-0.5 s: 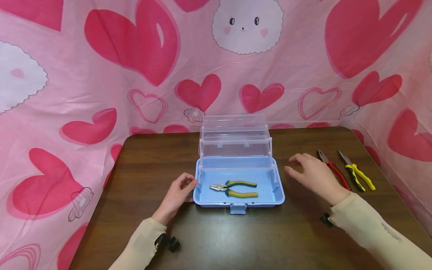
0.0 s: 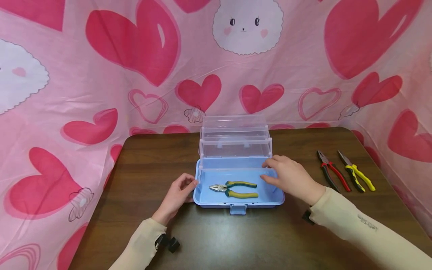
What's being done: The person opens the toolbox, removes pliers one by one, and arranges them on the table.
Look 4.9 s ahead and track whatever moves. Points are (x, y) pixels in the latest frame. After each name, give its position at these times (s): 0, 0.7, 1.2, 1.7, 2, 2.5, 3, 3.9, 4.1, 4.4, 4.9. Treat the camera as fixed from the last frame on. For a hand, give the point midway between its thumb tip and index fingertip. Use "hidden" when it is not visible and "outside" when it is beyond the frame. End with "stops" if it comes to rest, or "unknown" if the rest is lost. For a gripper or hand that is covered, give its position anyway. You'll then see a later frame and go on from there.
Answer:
green and yellow pliers: (233, 189) (233, 189) (232, 189) (232, 190) (232, 190) (232, 191) (232, 190) (259, 175) (271, 172) (288, 171) (302, 172)
right hand: (264, 175) (241, 193) (236, 195) (235, 194) (235, 193) (236, 195) (235, 194) (262, 181) (273, 177) (289, 174) (306, 175)

